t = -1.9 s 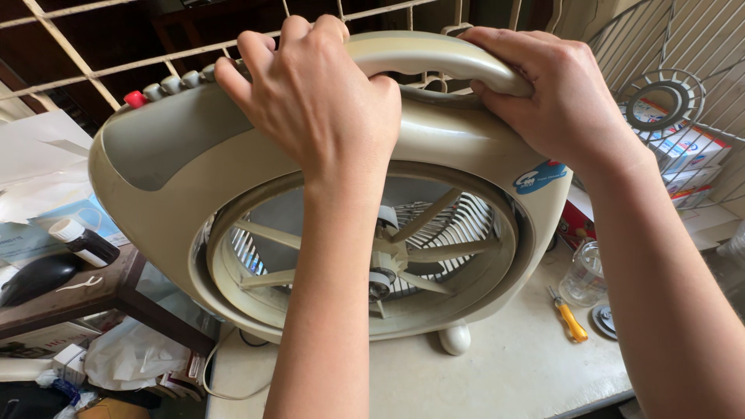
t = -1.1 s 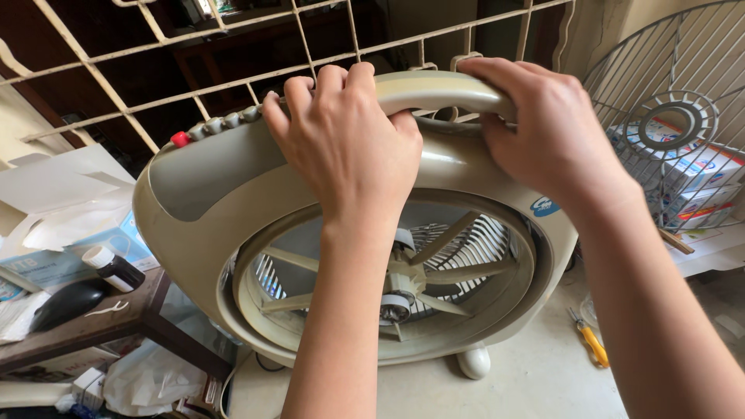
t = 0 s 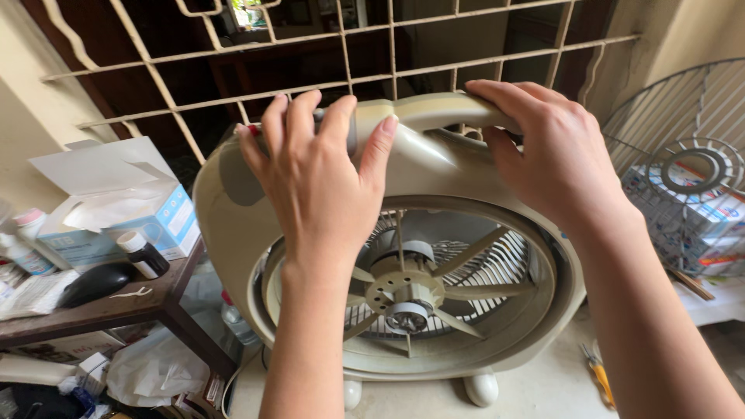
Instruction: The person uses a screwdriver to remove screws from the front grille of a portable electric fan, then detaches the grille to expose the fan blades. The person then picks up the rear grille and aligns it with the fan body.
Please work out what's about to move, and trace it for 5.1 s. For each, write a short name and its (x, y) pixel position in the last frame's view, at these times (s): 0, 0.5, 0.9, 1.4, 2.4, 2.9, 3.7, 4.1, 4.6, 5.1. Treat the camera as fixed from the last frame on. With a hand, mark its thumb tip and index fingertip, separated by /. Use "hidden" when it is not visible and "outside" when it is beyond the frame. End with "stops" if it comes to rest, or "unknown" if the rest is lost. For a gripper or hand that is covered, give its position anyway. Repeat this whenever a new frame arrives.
left hand: (393, 119)/(349, 103) (372, 131)/(322, 101) (356, 130)/(310, 113) (362, 143)/(300, 101) (347, 213)/(289, 166) (384, 266)/(339, 221) (319, 272)/(285, 246) (282, 271)/(218, 265) (275, 286)/(210, 262) (271, 289)/(213, 267)
right hand: (489, 133)/(474, 84) (478, 141)/(471, 87) (469, 145)/(469, 92) (453, 178)/(475, 109) (460, 242)/(473, 183) (468, 272)/(483, 215) (519, 296)/(538, 260) (550, 293)/(601, 256) (558, 289)/(613, 238) (551, 289)/(572, 244)

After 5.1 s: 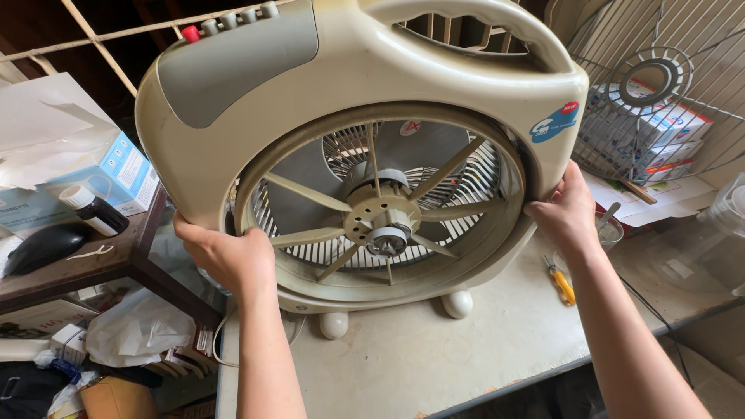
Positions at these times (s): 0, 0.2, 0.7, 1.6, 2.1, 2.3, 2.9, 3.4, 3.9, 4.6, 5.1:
beige box fan body: (370, 163) (370, 165) (369, 157) (367, 157) (373, 155) (373, 152) (369, 146) stops
left hand: (246, 230)/(178, 212) (242, 232)/(178, 218) (244, 238)/(175, 225) (249, 242)/(179, 240) (258, 237)/(176, 243) (269, 223)/(176, 240) (340, 208)/(281, 193) (368, 204)/(316, 184) (396, 194)/(353, 168) (447, 191)/(439, 163) (511, 171)/(505, 140)
right hand: (523, 204)/(543, 159) (527, 207)/(548, 163) (528, 189)/(545, 146) (506, 171)/(518, 131) (509, 168)/(511, 131) (516, 163)/(530, 120) (520, 162)/(557, 118) (534, 146)/(576, 97) (501, 161)/(502, 161) (513, 170)/(515, 174) (581, 150)/(588, 153)

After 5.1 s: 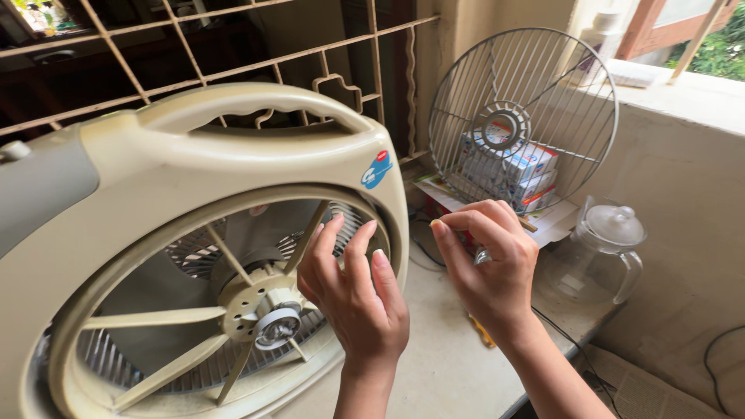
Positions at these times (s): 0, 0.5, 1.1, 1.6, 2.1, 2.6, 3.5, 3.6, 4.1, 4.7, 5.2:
left hand: (381, 254)/(368, 225) (463, 199)/(440, 168) (543, 140)/(504, 117) (549, 108)/(516, 89) (515, 88)/(479, 85) (502, 96)/(470, 98) (503, 120)/(476, 104) (512, 121)/(479, 100) (516, 129)/(475, 105) (520, 120)/(471, 112) (518, 119)/(470, 110)
right hand: (439, 223)/(444, 225) (502, 166)/(505, 161) (529, 138)/(537, 118) (535, 128)/(544, 89) (524, 142)/(543, 79) (532, 150)/(540, 90) (534, 151)/(520, 88) (537, 148)/(517, 93) (529, 126)/(510, 89) (546, 139)/(517, 91) (545, 140)/(517, 93)

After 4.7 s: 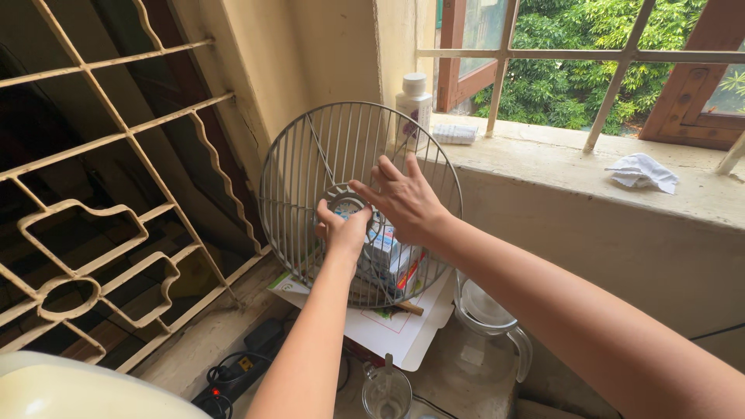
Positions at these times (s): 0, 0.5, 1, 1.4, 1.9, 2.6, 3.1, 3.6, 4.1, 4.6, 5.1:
round gray fan grille: (350, 211) (346, 210) (348, 210) (347, 204) (344, 198) (334, 179) (329, 165) (330, 137) (324, 96) (323, 33) outside
left hand: (370, 205)/(318, 200) (366, 205)/(315, 199) (366, 207)/(315, 196) (365, 202)/(314, 192) (364, 199)/(312, 184) (359, 182)/(303, 161) (357, 170)/(301, 147) (361, 147)/(298, 115) (362, 121)/(288, 70) (367, 84)/outside (373, 63)/outside
right hand: (402, 224)/(353, 179) (400, 226)/(353, 182) (392, 214)/(350, 182) (400, 225)/(355, 178) (396, 227)/(357, 171) (394, 205)/(350, 148) (397, 194)/(352, 132) (408, 172)/(356, 94) (417, 143)/(366, 36) (428, 128)/outside (430, 119)/outside

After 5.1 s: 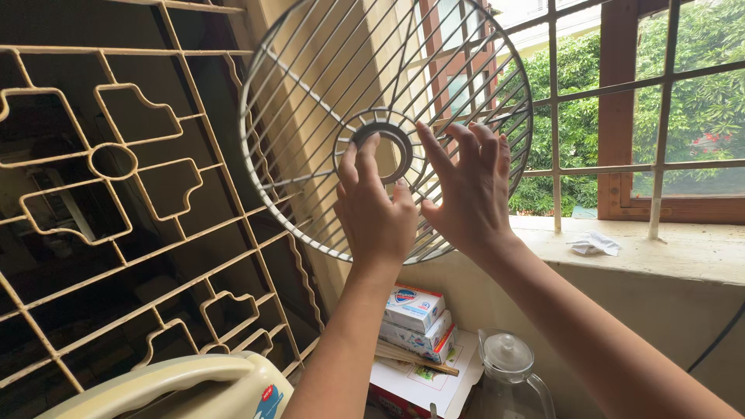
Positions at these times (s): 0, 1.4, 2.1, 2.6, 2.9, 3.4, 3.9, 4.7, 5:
round gray fan grille: (381, 155) (329, 170) (239, 241) (162, 320) (126, 372) outside outside outside outside
left hand: (401, 183)/(370, 138) (365, 214)/(348, 170) (281, 284)/(263, 245) (216, 363)/(194, 326) (181, 416)/(157, 382) outside outside outside outside
right hand: (429, 202)/(421, 126) (377, 246)/(399, 171) (291, 319)/(323, 236) (241, 408)/(273, 297) outside/(248, 335) outside/(226, 387) outside outside outside

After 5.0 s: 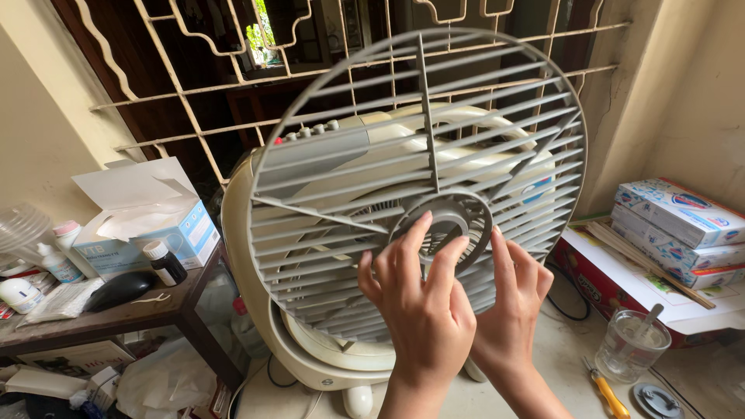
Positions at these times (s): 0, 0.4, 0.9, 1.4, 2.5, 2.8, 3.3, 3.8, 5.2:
round gray fan grille: (440, 227) (430, 238) (423, 240) (433, 245) (434, 262) (433, 266) (434, 273) (434, 282) (431, 293)
left hand: (446, 270)/(461, 239) (434, 280)/(447, 252) (424, 279)/(438, 252) (433, 285)/(447, 261) (434, 301)/(452, 279) (432, 305)/(450, 285) (430, 312)/(448, 292) (430, 316)/(442, 296) (426, 330)/(440, 311)
right hand: (456, 286)/(495, 231) (449, 291)/(482, 239) (440, 289)/(473, 238) (448, 290)/(481, 242) (443, 301)/(482, 259) (441, 302)/(480, 262) (442, 308)/(478, 269) (440, 318)/(475, 279) (440, 331)/(472, 288)

